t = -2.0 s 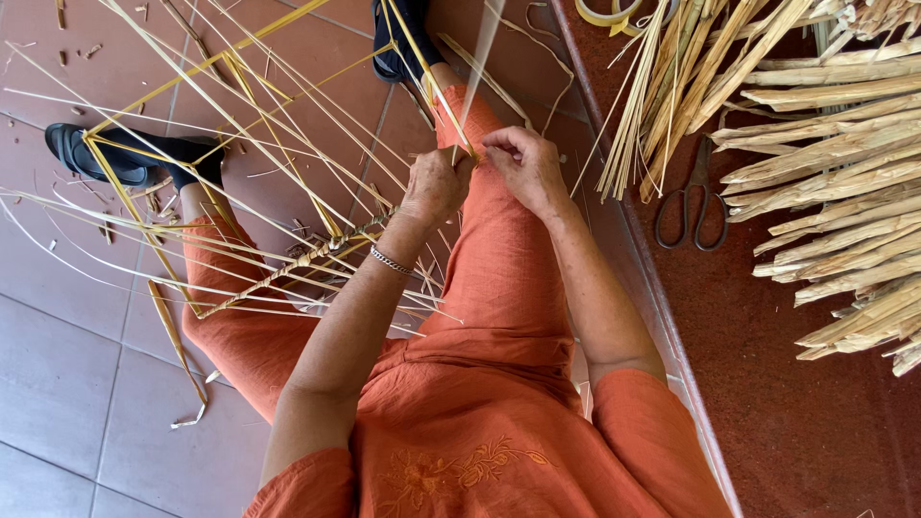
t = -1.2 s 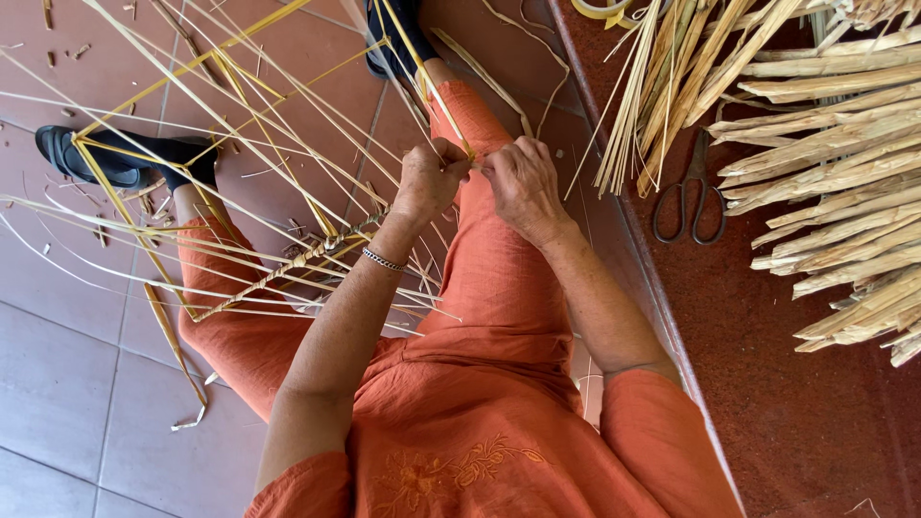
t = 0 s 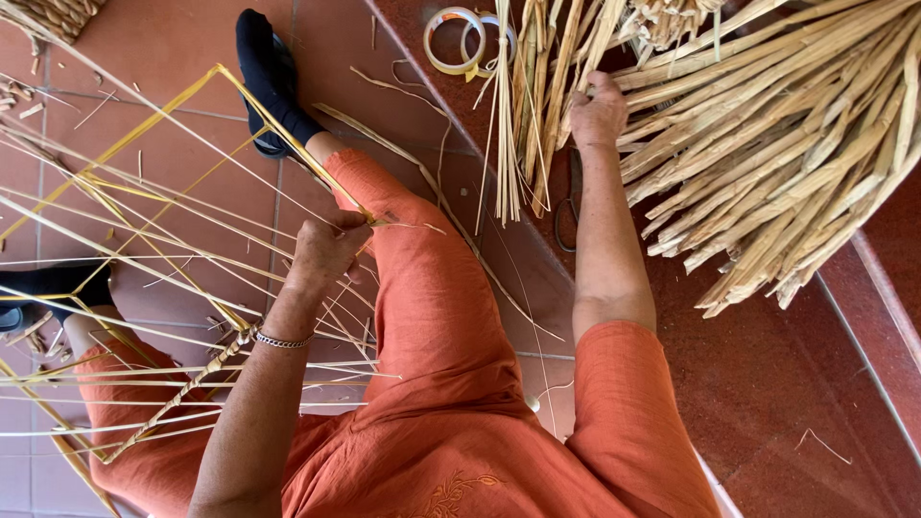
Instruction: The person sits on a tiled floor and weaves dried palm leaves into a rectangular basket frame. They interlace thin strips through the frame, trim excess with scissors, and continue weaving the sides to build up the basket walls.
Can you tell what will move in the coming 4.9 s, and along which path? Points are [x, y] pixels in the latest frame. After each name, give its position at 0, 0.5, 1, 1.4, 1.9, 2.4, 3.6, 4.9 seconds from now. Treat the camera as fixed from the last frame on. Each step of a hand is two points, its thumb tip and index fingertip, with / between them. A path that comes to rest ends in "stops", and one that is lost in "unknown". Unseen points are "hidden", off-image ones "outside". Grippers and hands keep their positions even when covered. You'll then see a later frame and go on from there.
yellow wire basket frame with thin reeds: [166, 266] [168, 263] [179, 272] [189, 274] [174, 274] [160, 261] [165, 267] [166, 267]
wide flat dried stalk: [602, 40] [577, 61] [501, 96] [534, 76] [563, 78] stops
narrow dried leaf strip: [443, 129] [443, 129] [443, 129] [443, 129] [443, 129] [448, 127] [476, 296] [480, 250]
left hand: [367, 230]/[365, 222] [344, 233]/[327, 209] [392, 246]/[388, 229] [347, 295]/[345, 284] [367, 247]/[373, 220] [379, 254]/[373, 235] [462, 309]/[450, 296] [373, 210]/[365, 218]
right hand: [578, 82]/[585, 67] [574, 80]/[568, 63] [431, 151]/[434, 141] [515, 114]/[514, 90] [453, 188]/[450, 180] [424, 158]/[435, 131] [445, 243]/[429, 237] [414, 246]/[420, 233]

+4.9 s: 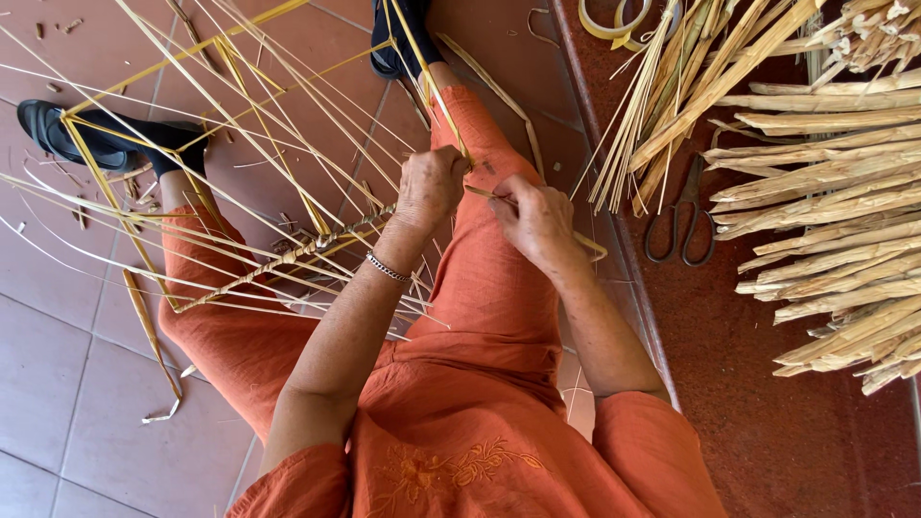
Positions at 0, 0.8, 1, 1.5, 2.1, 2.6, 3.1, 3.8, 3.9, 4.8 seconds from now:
narrow dried leaf strip: [561, 230] [539, 245] [538, 244] [549, 212] [516, 111] [541, 130] [554, 147] [486, 142] [483, 149] [515, 220]
left hand: [469, 156]/[458, 163] [467, 163]/[465, 168] [467, 163]/[461, 162] [469, 164]/[470, 158] [474, 159]/[472, 158] [469, 157]/[458, 153] [464, 163]/[452, 159] [465, 160]/[458, 151] [463, 161]/[456, 152] [472, 176]/[466, 150]
right hand: [496, 205]/[506, 195] [477, 188]/[471, 175] [475, 177]/[477, 171] [512, 191]/[516, 186] [490, 119]/[497, 113] [458, 136]/[461, 108] [458, 144]/[461, 115] [498, 135]/[485, 142] [501, 133]/[492, 143] [534, 224]/[549, 255]

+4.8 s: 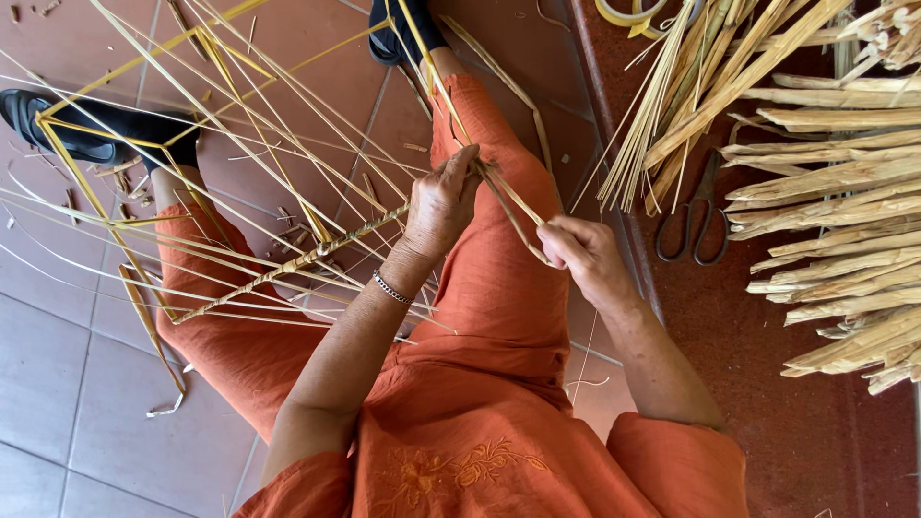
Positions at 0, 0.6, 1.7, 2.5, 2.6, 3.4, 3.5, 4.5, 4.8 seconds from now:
black metal scissors: [696, 213] [696, 213] [696, 213] [702, 201] [697, 208] [608, 304] [558, 304] [487, 239] [489, 231]
narrow dried leaf strip: [525, 223] [542, 293] [501, 212] [542, 255] [542, 255] [524, 242] [526, 244] [563, 218] [563, 218]
left hand: [479, 173]/[473, 146] [475, 171]/[480, 137] [465, 187]/[477, 158] [479, 228]/[479, 203] [485, 226]/[486, 210] [534, 245]/[540, 254] [548, 271]/[554, 278] [517, 334]/[530, 333] [510, 329]/[527, 324]
right hand: [545, 226]/[559, 259] [551, 308]/[566, 339] [486, 195]/[501, 216] [674, 213]/[682, 211] [675, 233]/[699, 217] [651, 313]/[576, 265] [610, 298]/[527, 274] [499, 218]/[492, 228] [501, 207]/[496, 200]

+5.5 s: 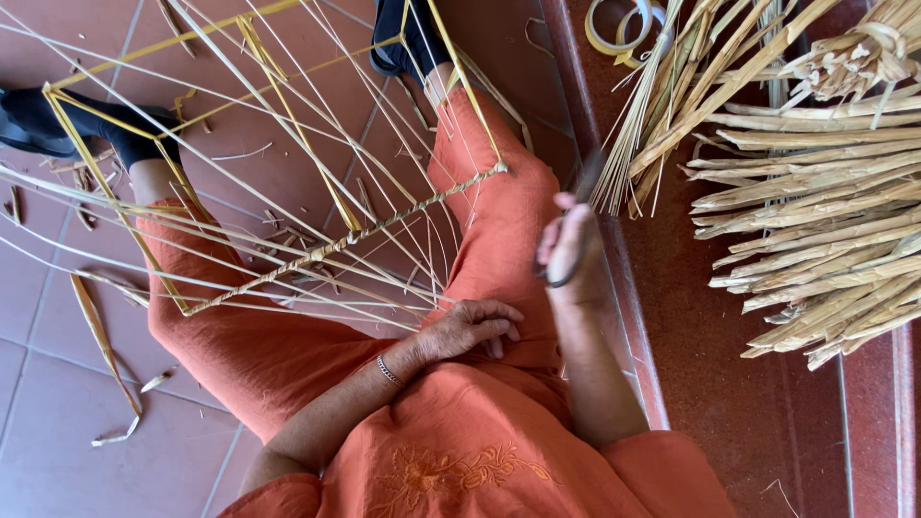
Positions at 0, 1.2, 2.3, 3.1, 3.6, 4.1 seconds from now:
yellow wire basket frame with thin reeds: [295, 147] [310, 157] [314, 130] stops
black metal scissors: [573, 223] hidden [671, 260] stops
left hand: [506, 325]/[521, 319] [180, 237]/[151, 232] [341, 90]/[196, 36] [297, 66]/[192, 34] [310, 90]/[306, 65] [318, 59]/[269, 57]
right hand: [585, 209]/[556, 204] [566, 165]/[584, 123] [388, 140]/[357, 89] [299, 30]/[308, 26] [290, 117]/[297, 107] [277, 108]/[280, 120]

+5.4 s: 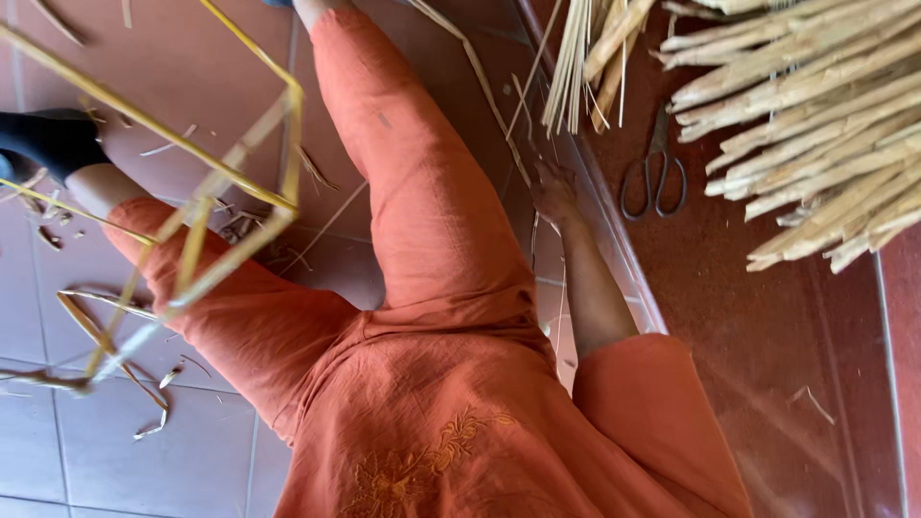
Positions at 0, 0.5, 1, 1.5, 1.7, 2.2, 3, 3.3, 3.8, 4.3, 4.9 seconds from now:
yellow wire basket frame with thin reeds: hidden [52, 186] [71, 151] [89, 165] [99, 165] [106, 166] [155, 156] [169, 153] [134, 159] [115, 161] [119, 161]
narrow dried leaf strip: [535, 216] [437, 117] [301, 148] [316, 161] [243, 143] [163, 72] [76, 38] [223, 88] [221, 96] [225, 102] outside
right hand: [528, 176]/[527, 152] [477, 187]/[468, 159] [311, 162]/[298, 147] [264, 124]/[247, 109] [242, 141]/[229, 132] [168, 55]/[160, 47] outside [158, 28]/[178, 50] [248, 139]/[231, 105] [260, 136]/[259, 131] [150, 50]/[110, 21]

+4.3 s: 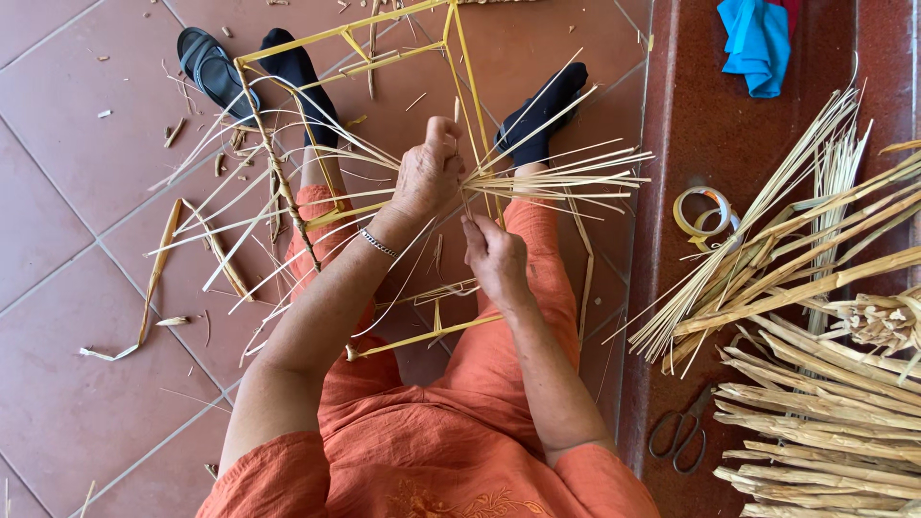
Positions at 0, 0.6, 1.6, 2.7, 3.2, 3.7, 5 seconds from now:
yellow wire basket frame with thin reeds: [374, 176] [380, 178] [389, 181] [391, 179] [387, 181] [408, 195] [366, 176]
narrow dried leaf strip: [465, 194] [517, 126] [500, 101] [509, 147] [528, 167] [546, 151] [533, 83]
left hand: [453, 154]/[451, 135] [477, 190]/[470, 178] [470, 176]/[468, 159] [462, 195]/[462, 180] [464, 192]/[443, 179] [271, 265]/[274, 261] unknown
right hand: [467, 225]/[465, 221] [489, 158]/[481, 134] [476, 172]/[481, 157] [478, 187]/[474, 183] [485, 187]/[493, 188] [534, 276]/[537, 260] [524, 206]/[501, 228]

